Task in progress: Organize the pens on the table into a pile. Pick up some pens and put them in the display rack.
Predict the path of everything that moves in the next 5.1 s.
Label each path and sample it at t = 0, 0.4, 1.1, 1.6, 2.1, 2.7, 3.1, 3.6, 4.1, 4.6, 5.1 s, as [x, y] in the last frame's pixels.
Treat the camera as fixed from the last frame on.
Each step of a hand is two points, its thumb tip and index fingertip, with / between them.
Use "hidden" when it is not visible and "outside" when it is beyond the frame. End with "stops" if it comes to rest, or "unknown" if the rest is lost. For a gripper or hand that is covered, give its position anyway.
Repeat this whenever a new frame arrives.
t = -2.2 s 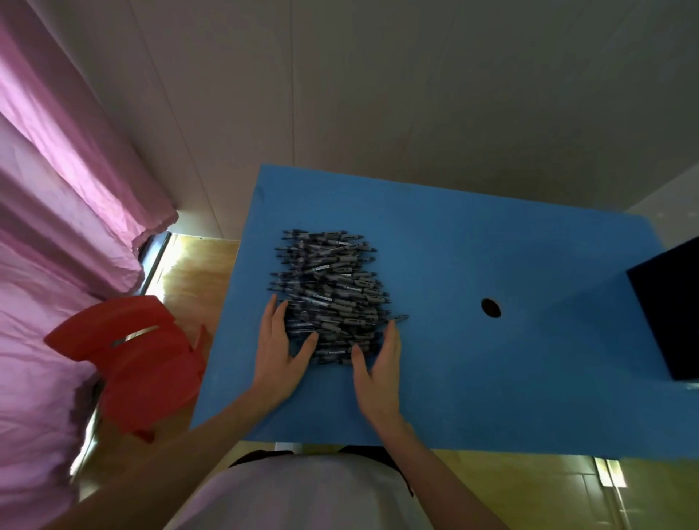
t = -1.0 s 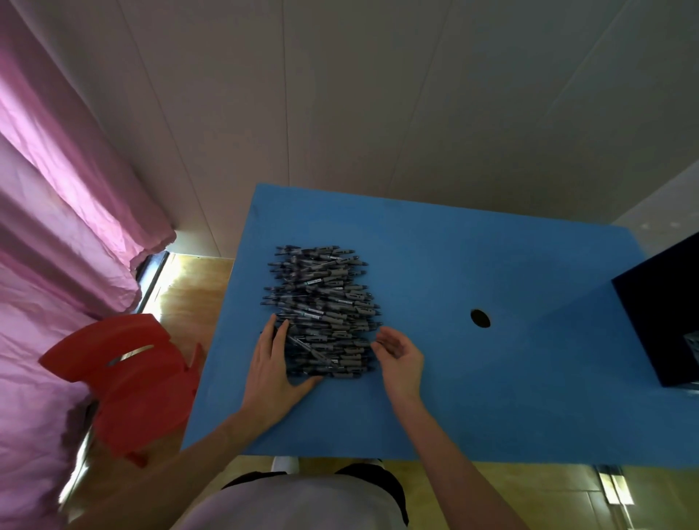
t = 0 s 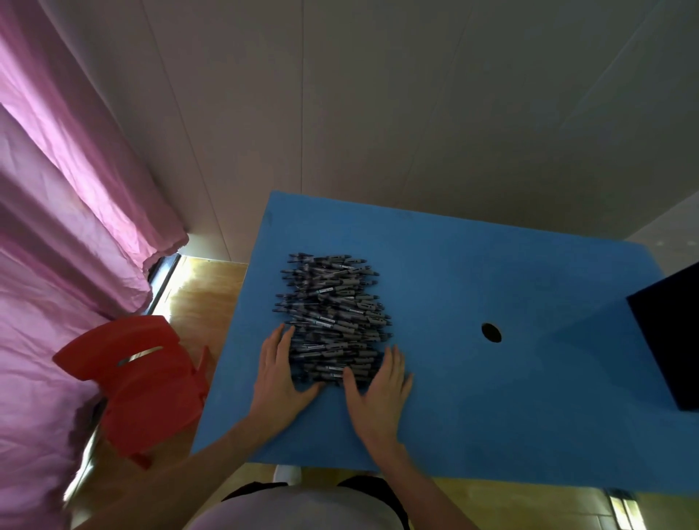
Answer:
bunch of black pens: hidden hidden hidden hidden hidden hidden [367, 281] [379, 290] [385, 292] [408, 298] [422, 302]
left hand: [327, 379]/[291, 326] [333, 372]/[298, 325] [342, 382]/[299, 316] [340, 376]/[294, 310] [341, 385]/[293, 315] [326, 330]/[319, 299] [327, 327]/[329, 307] [328, 323]/[325, 307] [320, 326]/[332, 301] [344, 317]/[353, 304] [347, 315]/[344, 303]
right hand: [347, 367]/[390, 346] [330, 364]/[376, 341] [338, 291]/[348, 259] [340, 286]/[337, 272] [340, 285]/[342, 275] [359, 281]/[365, 279] [367, 288]/[374, 287] [381, 297]/[387, 299] [388, 299]/[394, 301] [409, 308]/[417, 312] [425, 314]/[431, 318]

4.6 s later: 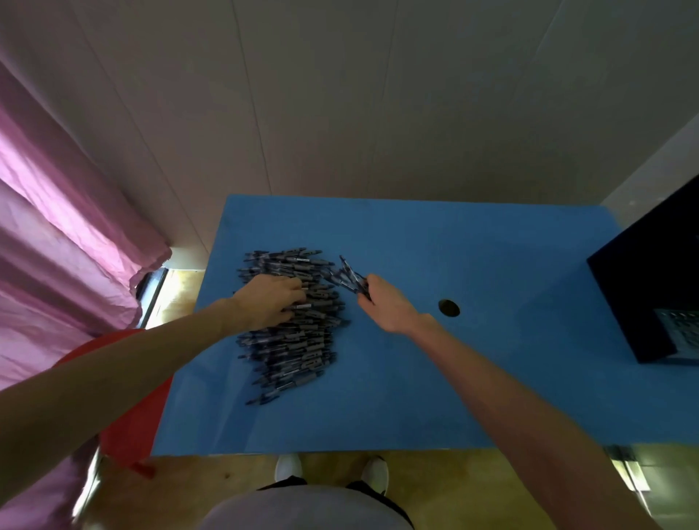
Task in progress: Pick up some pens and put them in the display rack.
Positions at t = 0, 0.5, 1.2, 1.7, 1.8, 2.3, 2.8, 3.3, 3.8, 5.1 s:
bunch of black pens: [357, 283] [372, 286] [418, 299] [437, 319] [436, 318] [438, 317] [437, 318] [462, 349] [495, 380] [632, 370]
small bunch of black pens: hidden hidden [366, 308] [404, 352] [402, 351] [407, 344] [415, 340] [420, 353] [420, 352] [655, 274]
left hand: [295, 308]/[305, 295] [298, 306]/[297, 295] [349, 298]/[348, 292] [368, 331]/[398, 326] [366, 331]/[402, 325] [412, 324]/[382, 297] [429, 338]/[404, 322] [440, 349]/[415, 325] [417, 358]/[417, 339] [665, 261]/[667, 262]
right hand: [360, 293]/[368, 296] [375, 297]/[383, 300] [422, 311]/[430, 316] [438, 323]/[451, 321] [438, 321]/[450, 323] [431, 322]/[448, 318] [434, 325]/[448, 308] [455, 347]/[470, 341] [490, 376]/[503, 371] [636, 356]/[624, 369]

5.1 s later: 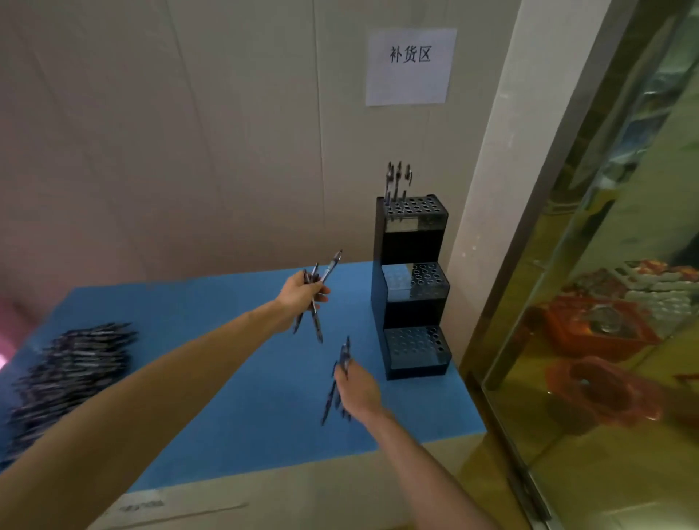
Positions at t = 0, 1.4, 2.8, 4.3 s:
bunch of black pens: [341, 380] [452, 235] [442, 260] [468, 234]
small bunch of black pens: [313, 294] [403, 251] [408, 271] [389, 249]
left hand: [318, 283]/[320, 284] [416, 248]/[414, 246] [416, 281]/[412, 280] [396, 234]/[398, 236]
right hand: [338, 366]/[338, 380] [445, 238]/[452, 252] [436, 265]/[443, 275] [461, 222]/[460, 227]

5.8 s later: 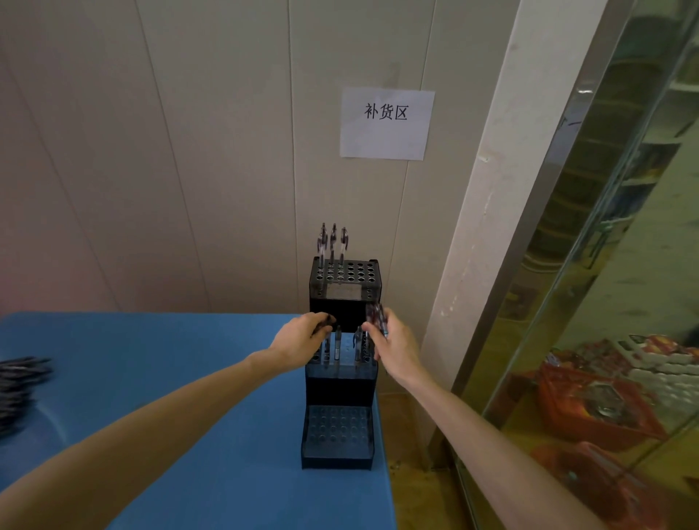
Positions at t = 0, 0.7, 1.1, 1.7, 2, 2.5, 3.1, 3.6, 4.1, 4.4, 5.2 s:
bunch of black pens: [377, 327] [400, 300] [373, 304] [380, 321] [396, 308] [394, 322] [382, 329] [391, 329] [372, 322] [359, 324] [353, 335]
small bunch of black pens: [324, 331] [304, 297] [304, 295] [316, 303] [316, 311] [311, 332] [311, 336] [310, 338] [315, 338] [315, 340] [317, 343]
left hand: [328, 325]/[332, 329] [305, 289]/[305, 290] [313, 286]/[312, 283] [318, 280]/[313, 277] [319, 295]/[315, 289] [315, 312]/[311, 309] [316, 332]/[314, 328] [317, 332]/[315, 322] [319, 330]/[320, 325] stops
right hand: [366, 323]/[369, 320] [388, 293]/[386, 302] [353, 305]/[364, 310] [365, 319]/[371, 328] [383, 300]/[381, 309] [382, 310]/[385, 324] [368, 325]/[372, 316] [381, 320]/[388, 325] [380, 289]/[368, 310] [357, 298]/[351, 302] [347, 318]/[345, 312]

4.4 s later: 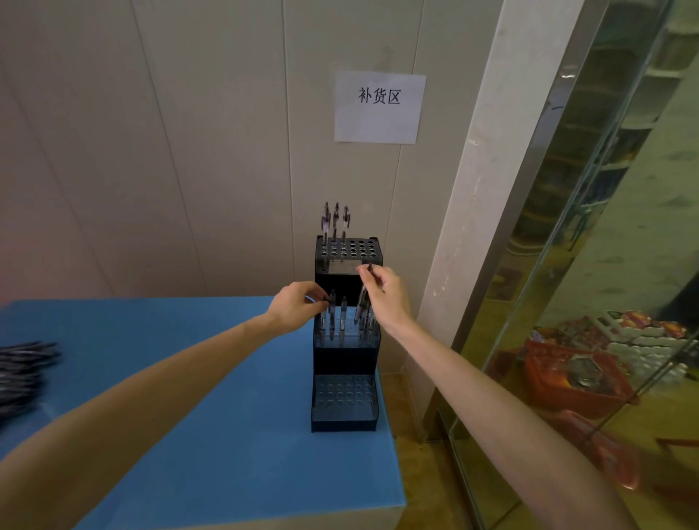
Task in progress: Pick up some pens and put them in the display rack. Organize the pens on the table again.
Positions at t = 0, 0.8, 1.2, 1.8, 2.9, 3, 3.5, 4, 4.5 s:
bunch of black pens: [364, 295] [358, 305] [356, 313] hidden hidden hidden hidden hidden hidden
small bunch of black pens: [323, 310] [325, 314] [327, 314] [329, 332] hidden hidden hidden hidden hidden
left hand: [325, 302]/[326, 301] [324, 302]/[325, 300] [326, 301]/[327, 300] [244, 312]/[224, 294] outside outside outside outside outside/[1, 336]
right hand: [361, 271]/[355, 275] [352, 290]/[350, 285] [348, 306]/[348, 296] [268, 283]/[272, 249] outside/[13, 300] outside/[17, 302] [11, 347]/[31, 340] [20, 346]/[38, 350] [35, 341]/[41, 341]

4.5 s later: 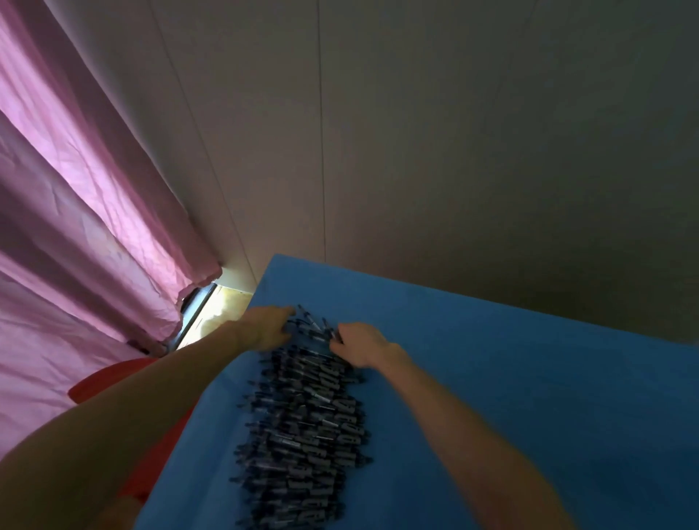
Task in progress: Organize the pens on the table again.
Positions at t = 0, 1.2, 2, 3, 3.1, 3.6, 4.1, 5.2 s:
handful of black pens: [328, 332] [381, 324] [369, 332] [364, 329] [365, 329] [368, 330] [346, 330] [322, 337]
few black pens: [296, 325] [335, 335] [342, 350] [353, 352] [351, 351] [333, 339] [304, 316] [281, 330]
left hand: [289, 333]/[290, 317] [333, 338]/[327, 318] [327, 350]/[341, 328] [335, 350]/[349, 336] [333, 349]/[345, 337] [316, 326]/[321, 322] [284, 307]/[285, 308] [260, 316]/[269, 315]
right hand: [335, 341]/[348, 349] [380, 322]/[391, 339] [368, 337]/[379, 328] [366, 335]/[374, 332] [369, 339]/[377, 336] [374, 340]/[381, 336] [346, 334]/[352, 329] [334, 351]/[342, 343]

